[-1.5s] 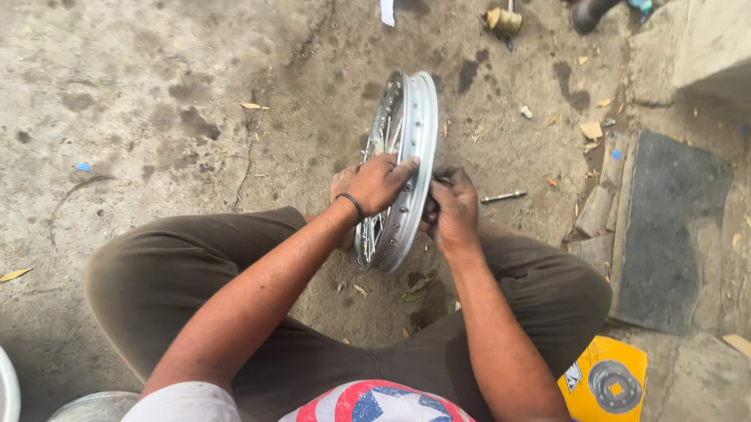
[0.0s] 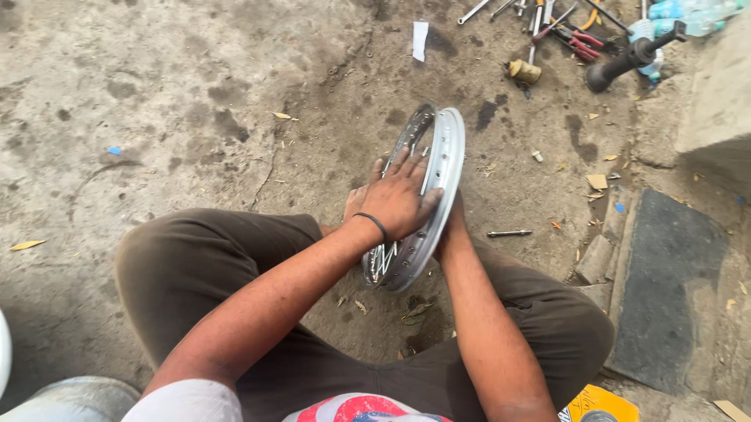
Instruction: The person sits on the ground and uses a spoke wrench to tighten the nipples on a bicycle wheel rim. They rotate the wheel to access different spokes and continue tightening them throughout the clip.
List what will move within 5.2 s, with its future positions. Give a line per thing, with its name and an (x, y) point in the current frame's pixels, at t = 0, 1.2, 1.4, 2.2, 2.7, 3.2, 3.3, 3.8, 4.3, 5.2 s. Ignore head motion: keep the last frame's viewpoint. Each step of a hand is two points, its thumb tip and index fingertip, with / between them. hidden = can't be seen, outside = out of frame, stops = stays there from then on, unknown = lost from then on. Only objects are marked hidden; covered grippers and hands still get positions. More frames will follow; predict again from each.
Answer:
silver spoked wheel rim: (415, 197) (424, 193) (422, 193) (422, 194) (421, 193) (425, 191) (426, 192) (428, 192) (438, 187) (439, 183)
thin dark-handled spoke tool: hidden (491, 199) (466, 203) (460, 233) (470, 210) (467, 210) (466, 210) (463, 210) (494, 193) (466, 202)
left hand: (440, 192)/(426, 155) (444, 194)/(439, 181) (438, 181)/(422, 160) (443, 187)/(430, 204) (441, 186)/(434, 200) (448, 188)/(434, 159) (447, 189)/(424, 166) (404, 206)/(402, 209) (453, 188)/(456, 186) (449, 183)/(455, 175)
right hand: (442, 175)/(419, 165) (497, 192)/(490, 186) (460, 209)/(454, 195) (458, 229)/(458, 222) (468, 211)/(473, 205) (448, 178)/(443, 172) (449, 182)/(441, 178) (464, 188)/(461, 185) (510, 187)/(498, 189) (450, 197)/(450, 210)

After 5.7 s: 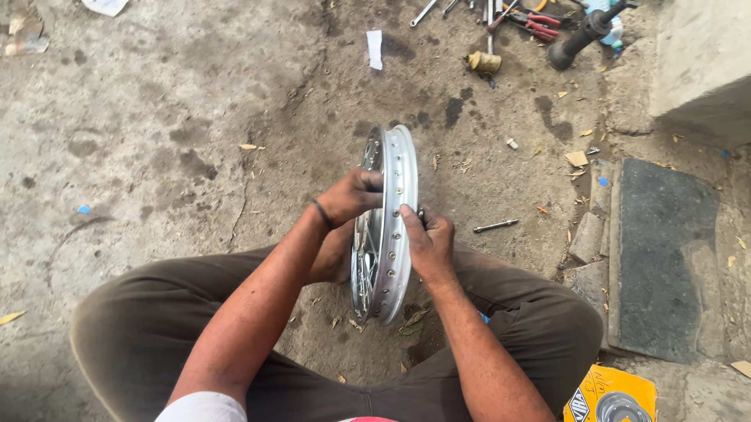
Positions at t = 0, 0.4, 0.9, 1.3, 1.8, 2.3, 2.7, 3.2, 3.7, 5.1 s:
thin dark-handled spoke tool: (421, 216) (431, 208) (407, 197) (406, 195) (406, 195) (405, 194) (405, 196) (405, 195) (405, 195) (439, 234)
left hand: (396, 203)/(403, 197) (396, 205)/(402, 189) (396, 204)/(403, 194) (395, 204)/(399, 193) (393, 205)/(398, 193) (395, 203)/(401, 188) (395, 205)/(403, 192) (397, 205)/(404, 193) (395, 204)/(401, 189) (383, 177)/(384, 177)
right hand: (404, 209)/(401, 225) (403, 204)/(417, 192) (395, 205)/(397, 191) (396, 203)/(397, 192) (397, 202)/(398, 192) (397, 202)/(397, 191) (395, 202)/(397, 192) (396, 202)/(397, 192) (396, 202)/(397, 191) (432, 241)/(432, 235)

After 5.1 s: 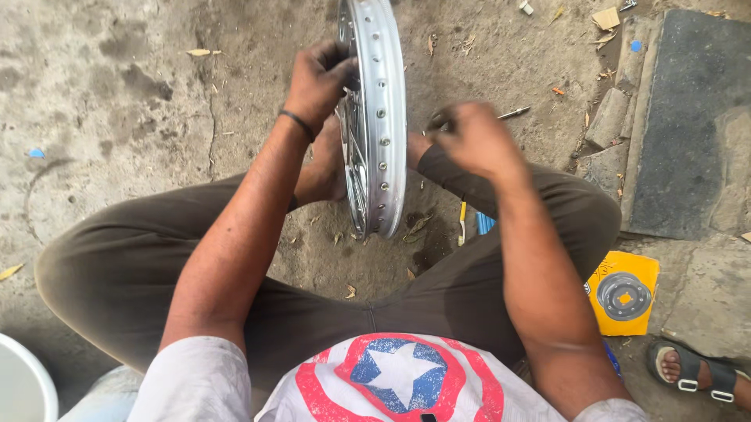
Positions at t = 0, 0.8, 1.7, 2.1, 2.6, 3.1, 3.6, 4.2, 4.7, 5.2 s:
thin dark-handled spoke tool: (439, 127) (423, 105) stops
left hand: (361, 57)/(363, 57) (374, 100)/(377, 88) (386, 85)/(386, 79) (385, 84)/(374, 85) (388, 86)/(384, 75) (373, 92)/(375, 74) (371, 87)/(377, 76) (370, 92)/(371, 80) (370, 84)/(370, 78) (379, 87)/(378, 81)
right hand: (431, 136)/(431, 128) (427, 118)/(421, 104) (426, 118)/(421, 107) (425, 119)/(421, 107) (425, 119)/(421, 106) (421, 115)/(420, 102) (420, 117)/(419, 104) stops

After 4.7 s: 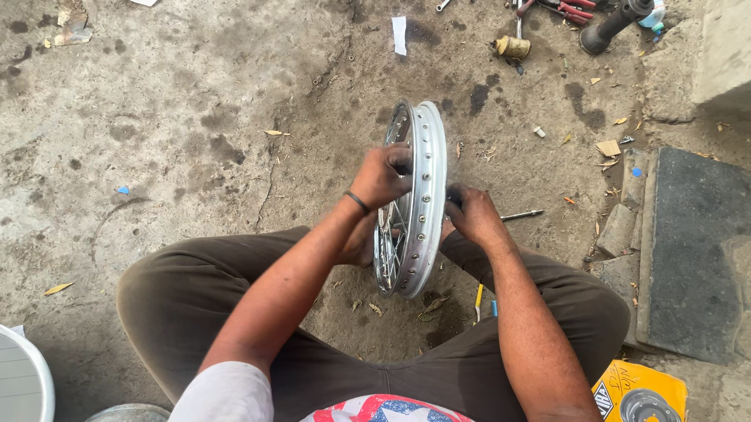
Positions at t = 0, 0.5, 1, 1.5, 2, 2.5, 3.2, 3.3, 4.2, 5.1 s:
thin dark-handled spoke tool: (453, 197) (452, 197) (453, 196) (452, 195) (452, 194) (454, 185) (455, 192) (453, 186) (445, 180) (444, 180)
right hand: (445, 204)/(446, 195) (446, 206)/(445, 195) (442, 203)/(445, 194) (448, 204)/(448, 193) (447, 205)/(447, 193) (450, 194)/(449, 185) (435, 185)/(443, 177) (435, 185)/(442, 177) (428, 180)/(429, 170) (431, 176)/(434, 169)

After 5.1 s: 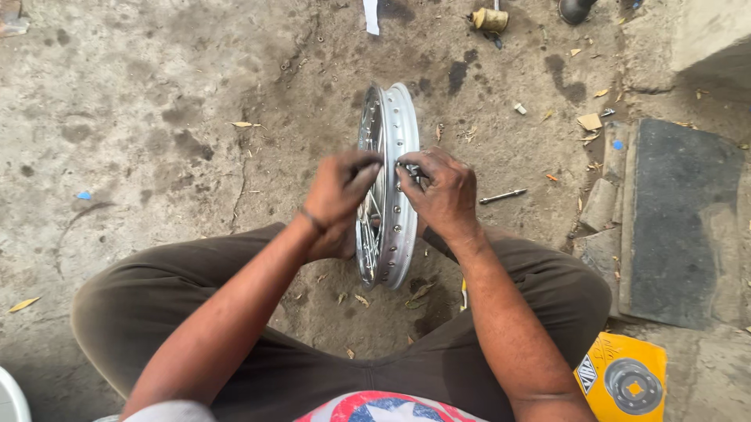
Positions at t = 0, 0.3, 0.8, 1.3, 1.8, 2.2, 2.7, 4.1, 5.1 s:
silver spoked wheel rim: (388, 185) (386, 186) (384, 187) (385, 190) (385, 191) (384, 191) (384, 190) (384, 191) (379, 203)
thin dark-handled spoke tool: (415, 173) (415, 174) (414, 172) (410, 174) (412, 180) (415, 178) (415, 177) (424, 225) (413, 250)
left hand: (377, 170)/(382, 160) (402, 215)/(388, 159) (398, 215)/(385, 160) (397, 217)/(384, 161) (398, 218)/(385, 164) (398, 218)/(384, 163) (400, 217)/(387, 161) (399, 218)/(380, 174) (378, 162)/(381, 171)
right hand: (402, 170)/(405, 162) (400, 171)/(403, 162) (398, 174)/(404, 165) (399, 175)/(400, 164) (397, 177)/(400, 167) (397, 177)/(401, 167) (398, 176)/(402, 167) (418, 235)/(424, 226) (391, 256)/(385, 234)

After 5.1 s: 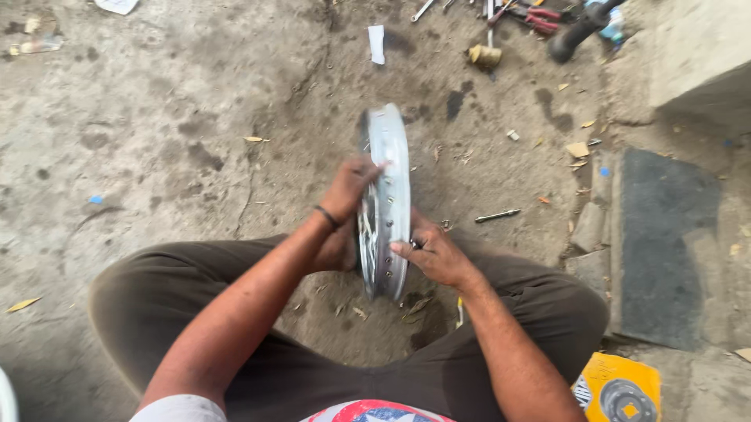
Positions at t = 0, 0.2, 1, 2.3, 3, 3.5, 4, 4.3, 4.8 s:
silver spoked wheel rim: (384, 202) (373, 212) (365, 209) (387, 194) (393, 190) (372, 249) (382, 248) (381, 244) (369, 229)
thin dark-handled spoke tool: (414, 244) (404, 228) (393, 218) (428, 202) (429, 202) (427, 234) (419, 224) (416, 219) hidden
left hand: (384, 165)/(385, 175) (353, 141)/(350, 161) (360, 145)/(364, 144) (400, 134)/(411, 135) (400, 133)/(406, 129) (381, 209)/(381, 215) (395, 228)/(389, 233) (390, 224)/(378, 224) (374, 195)/(380, 193)
right hand: (394, 248)/(388, 230) (384, 226)/(375, 224) (375, 208)/(375, 223) (411, 188)/(410, 212) (412, 190)/(411, 211) (424, 241)/(424, 226) (409, 228)/(398, 220) (398, 223)/(396, 206) (388, 233)/(384, 220)

